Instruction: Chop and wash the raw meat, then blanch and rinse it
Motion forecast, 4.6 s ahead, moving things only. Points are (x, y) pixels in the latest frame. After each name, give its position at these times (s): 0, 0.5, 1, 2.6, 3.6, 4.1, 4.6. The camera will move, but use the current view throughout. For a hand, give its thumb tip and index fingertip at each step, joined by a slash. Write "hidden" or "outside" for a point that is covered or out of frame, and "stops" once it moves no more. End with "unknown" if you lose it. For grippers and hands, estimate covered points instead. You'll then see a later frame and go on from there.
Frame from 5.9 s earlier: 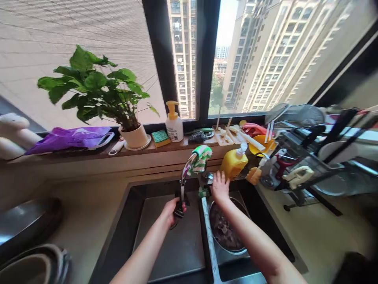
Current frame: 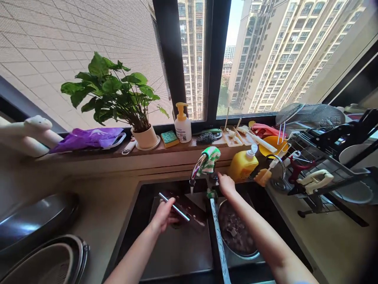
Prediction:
dark red cutting board with metal handle: (184, 211) (187, 209) (190, 206) (178, 210) (188, 216) (181, 209) (166, 225)
light green scrub brush: (209, 132) (209, 132) hidden (192, 195) (193, 189) (177, 218) (184, 217)
right hand: (219, 180)/(216, 174) (200, 181)/(205, 186) (209, 127)/(208, 129) (191, 201)/(192, 196) (192, 198)/(192, 189) (185, 229)/(185, 215) (186, 225)/(184, 218)

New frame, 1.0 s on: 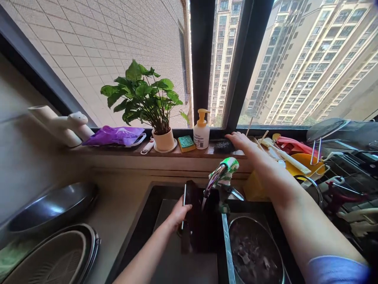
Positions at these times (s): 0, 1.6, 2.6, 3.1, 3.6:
dark red cutting board with metal handle: (201, 219) (187, 220) (198, 231) (191, 220) (173, 235)
light green scrub brush: hidden (202, 206) (205, 201) (185, 229) (192, 230)
left hand: (190, 206)/(190, 197) (183, 205)/(176, 190) (195, 202)/(198, 198) (171, 211)/(170, 195) (149, 240)/(146, 230)
right hand: (228, 137)/(227, 138) (202, 213)/(202, 207) (204, 212)/(204, 200) (193, 244)/(194, 228) (194, 239)/(192, 230)

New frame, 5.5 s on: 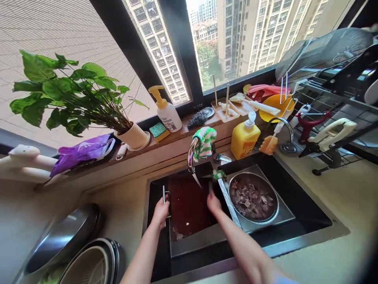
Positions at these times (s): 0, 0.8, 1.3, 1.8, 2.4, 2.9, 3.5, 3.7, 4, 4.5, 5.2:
dark red cutting board with metal handle: (190, 205) (183, 208) (192, 215) (189, 214) (190, 214) (187, 214) (189, 213) (187, 214) (187, 207) (187, 204) (185, 220)
light green scrub brush: (211, 188) (200, 206) (201, 184) (187, 209) (197, 186) (195, 185) (186, 203) (183, 205) (186, 214) (190, 218) (196, 182)
left hand: (172, 203)/(173, 199) (189, 239)/(181, 244) (201, 243)/(197, 247) (202, 243)/(198, 250) (201, 243)/(197, 247) (196, 241)/(193, 242) (196, 238)/(197, 236) (196, 237)/(199, 234) (196, 233)/(200, 230) (197, 229)/(202, 228) (186, 243)/(186, 242)
right hand: (206, 197)/(207, 190) (207, 212)/(202, 205) (203, 196)/(201, 191) (197, 208)/(194, 200) (200, 196)/(199, 189) (198, 189)/(197, 184) (193, 209)/(189, 203) (194, 206)/(191, 199) (194, 211)/(190, 204) (195, 217)/(189, 209) (199, 183)/(198, 180)

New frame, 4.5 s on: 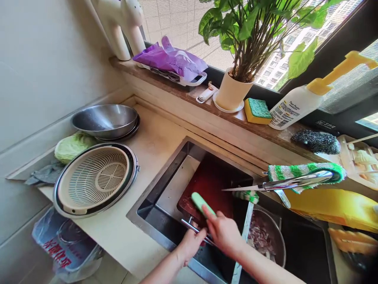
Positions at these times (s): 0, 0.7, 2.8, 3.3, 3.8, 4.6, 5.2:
dark red cutting board with metal handle: (208, 192) (199, 204) hidden hidden (213, 196) (209, 196) (218, 196)
light green scrub brush: (202, 205) (220, 178) (217, 178) (207, 179) (228, 176) (232, 192) (214, 209)
left hand: (208, 226)/(207, 225) (190, 225)/(189, 222) unknown
right hand: (209, 211)/(205, 197) (224, 182)/(222, 176) (215, 191)/(219, 182) (211, 194)/(216, 183) (221, 186)/(225, 177) (221, 202)/(228, 188) (206, 235)/(214, 213)

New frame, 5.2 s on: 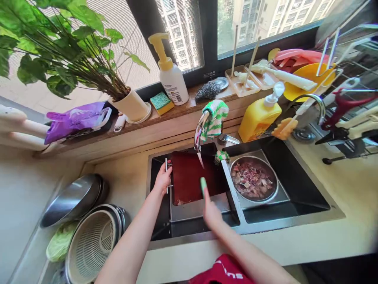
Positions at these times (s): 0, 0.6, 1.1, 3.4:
dark red cutting board with metal handle: (195, 177) (190, 181) (190, 185) hidden
light green scrub brush: (204, 188) (194, 174) (215, 173) (209, 73)
left hand: (173, 167)/(170, 161) (173, 172)/(170, 164) (173, 176)/(169, 166) unknown
right hand: (209, 210)/(206, 191) (207, 188)/(205, 170) (206, 183)/(212, 170) (220, 87)/(219, 72)

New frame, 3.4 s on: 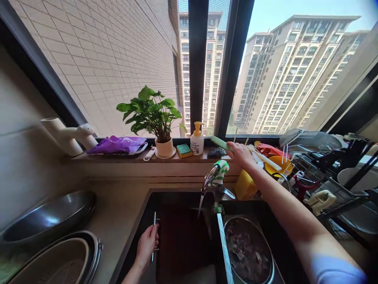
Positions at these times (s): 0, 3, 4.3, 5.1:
dark red cutting board with metal handle: hidden (191, 220) (197, 216) (177, 274)
small green and white rag: (219, 209) (207, 226) hidden (217, 207)
right hand: (227, 154)/(228, 147) (202, 222)/(203, 222) (196, 207)/(195, 203) (216, 225)/(219, 212)

